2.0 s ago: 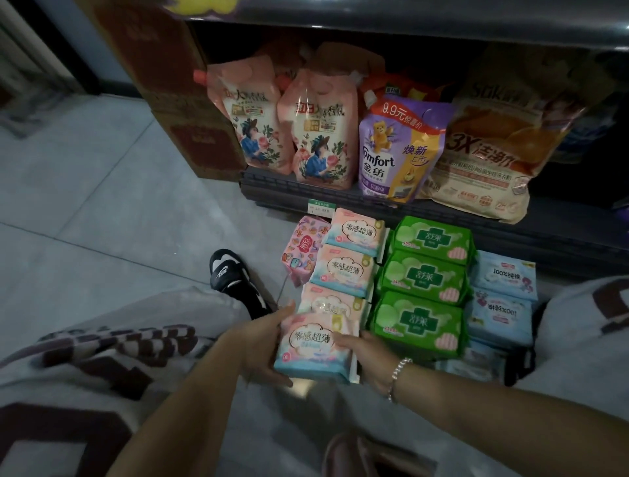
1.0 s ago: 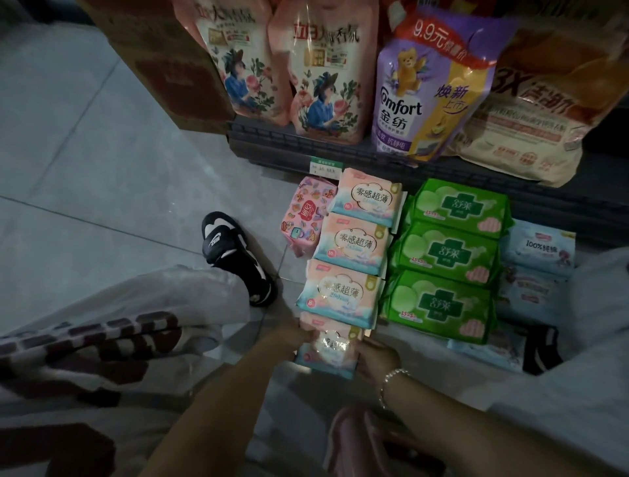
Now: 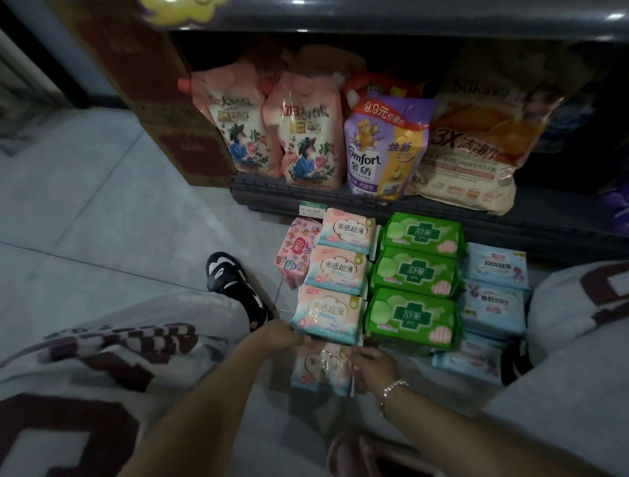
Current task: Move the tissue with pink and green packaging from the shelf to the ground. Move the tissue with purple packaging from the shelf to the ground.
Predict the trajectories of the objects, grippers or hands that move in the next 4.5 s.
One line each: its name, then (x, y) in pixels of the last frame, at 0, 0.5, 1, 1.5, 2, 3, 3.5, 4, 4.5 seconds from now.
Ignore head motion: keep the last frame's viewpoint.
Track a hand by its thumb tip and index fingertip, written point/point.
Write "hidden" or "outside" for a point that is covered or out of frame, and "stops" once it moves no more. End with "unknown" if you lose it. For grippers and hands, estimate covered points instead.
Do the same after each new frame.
left hand: (315, 342)/(307, 340) (335, 244)/(328, 239) (388, 8)/outside outside outside outside outside outside outside
right hand: (342, 356)/(347, 355) (354, 269)/(355, 267) (445, 45)/(455, 21) outside outside outside outside outside outside

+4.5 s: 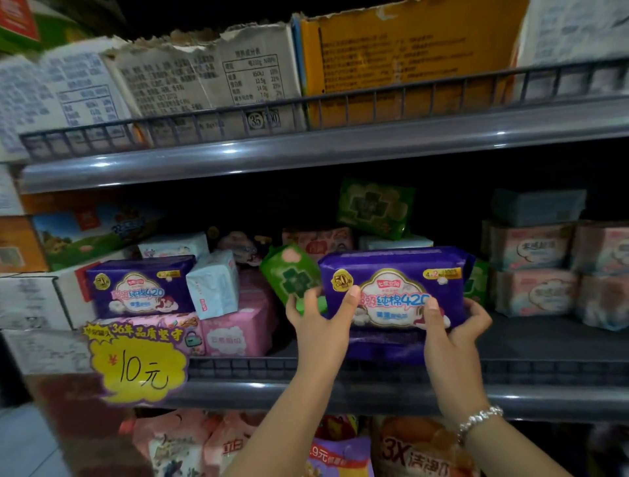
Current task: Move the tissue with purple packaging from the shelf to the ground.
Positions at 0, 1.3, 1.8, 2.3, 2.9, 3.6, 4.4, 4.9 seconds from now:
purple tissue pack: (393, 292) (386, 402) outside outside outside outside outside outside
purple tissue pack: (386, 345) outside outside outside outside outside outside outside
left hand: (359, 290)/(335, 287) (337, 410)/(301, 408) outside outside outside outside outside outside
right hand: (430, 298)/(454, 296) (465, 420)/(493, 407) outside outside outside outside outside outside

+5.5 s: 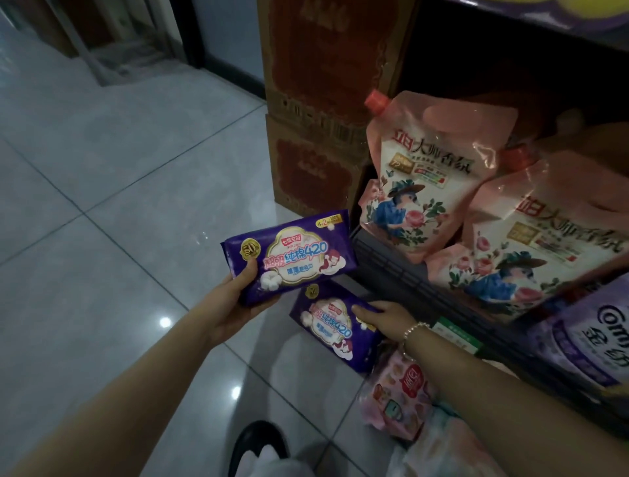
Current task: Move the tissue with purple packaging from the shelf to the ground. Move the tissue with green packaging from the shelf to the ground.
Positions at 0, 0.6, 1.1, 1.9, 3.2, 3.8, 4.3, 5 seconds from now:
purple tissue pack: (290, 257) (287, 291) (282, 294) (307, 309) (346, 319) (408, 420) stops
purple tissue pack: (336, 323) (339, 334) (337, 335) (341, 362) (341, 362) (341, 362) hidden hidden
left hand: (258, 260)/(269, 260) (257, 291)/(265, 290) (254, 295)/(262, 292) (278, 306)/(281, 306) (335, 305)/(315, 267) unknown
right hand: (349, 310)/(355, 314) (364, 313)/(365, 317) (330, 330)/(345, 305) (361, 298)/(348, 308) (372, 323)/(393, 310) unknown

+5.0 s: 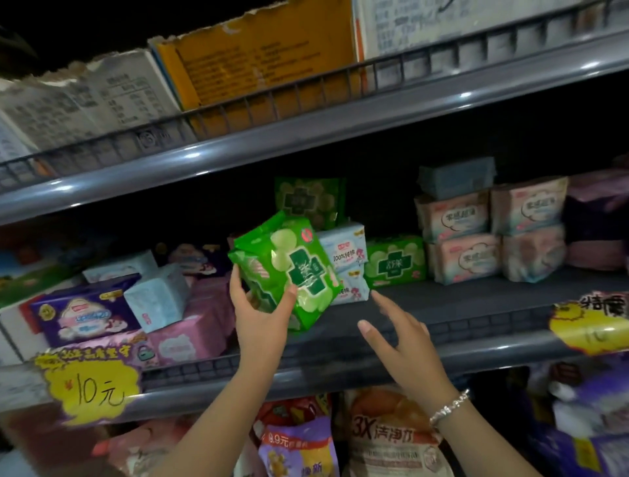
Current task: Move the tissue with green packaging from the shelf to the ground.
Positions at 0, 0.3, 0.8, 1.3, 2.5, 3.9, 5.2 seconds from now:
green tissue pack: (287, 271) (390, 288) (412, 266) (396, 264) (387, 278) outside hidden
green tissue pack: (310, 201) (310, 201) (310, 201) (310, 203) (282, 232) outside outside
left hand: (295, 286)/(241, 260) (368, 294)/(350, 266) (340, 213)/(301, 210) (318, 200)/(272, 204) (277, 230)/(264, 229) outside outside
right hand: (361, 325)/(366, 287) (411, 304)/(408, 276) (424, 275)/(450, 249) (405, 269)/(430, 246) (402, 281)/(421, 256) outside outside

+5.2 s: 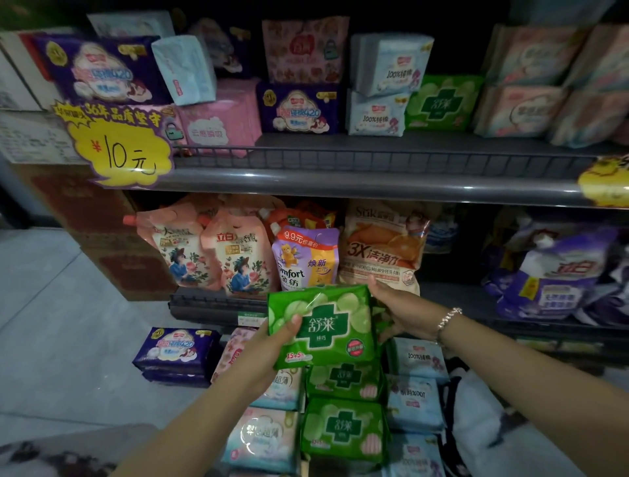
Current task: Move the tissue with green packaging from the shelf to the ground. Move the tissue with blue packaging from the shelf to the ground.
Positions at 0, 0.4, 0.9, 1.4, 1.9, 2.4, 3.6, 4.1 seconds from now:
green tissue pack: (321, 326) (340, 347) (351, 349) (348, 350) stops
light blue tissue pack: (392, 64) (392, 64) (392, 64) (392, 64) (392, 64) (392, 64) outside (364, 189)
light blue tissue pack: (377, 113) (377, 113) (377, 113) (377, 113) (377, 113) (377, 113) (377, 91) (348, 257)
left hand: (303, 314)/(300, 309) (311, 296)/(310, 315) (326, 344)/(327, 342) (325, 333)/(315, 329) (336, 223)/(332, 201) (377, 92)/(349, 77) outside (330, 199)/(326, 173)
right hand: (364, 276)/(349, 283) (375, 320)/(363, 321) (376, 351)/(379, 333) (372, 337)/(380, 319) (376, 226)/(376, 199) (409, 122)/(420, 103) (431, 7)/(432, 21) (388, 204)/(396, 204)

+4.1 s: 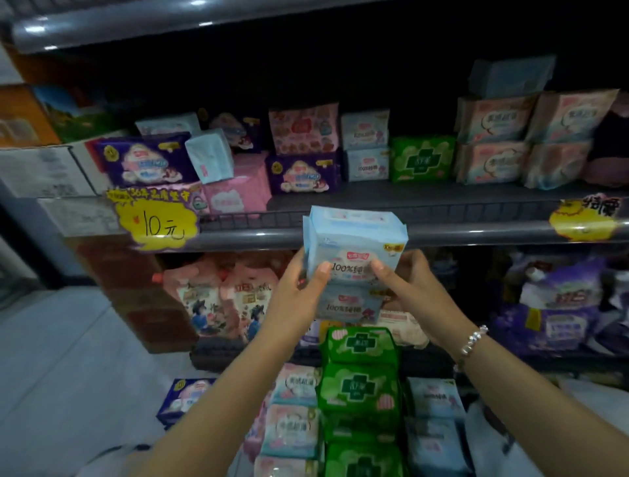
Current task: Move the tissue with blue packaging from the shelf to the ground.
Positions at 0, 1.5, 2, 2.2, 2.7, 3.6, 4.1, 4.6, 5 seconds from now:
light blue tissue pack: (356, 248) (487, 361) (504, 413) (496, 430) (486, 445) (478, 422) (462, 409) (442, 380) (440, 375)
light blue tissue pack: (350, 303) (465, 417) outside outside outside outside outside stops
left hand: (329, 258)/(325, 236) (460, 409)/(436, 381) (483, 463)/(463, 442) (471, 476)/(463, 466) outside outside (448, 415)/(446, 416) (432, 389)/(424, 389) (434, 387)/(435, 398)
right hand: (374, 261)/(384, 257) (495, 362)/(493, 357) (495, 404)/(499, 418) (485, 415)/(500, 437) (479, 434)/(495, 445) (479, 412)/(484, 427) (468, 399)/(466, 423) (452, 381)/(449, 391) (455, 374)/(458, 384)

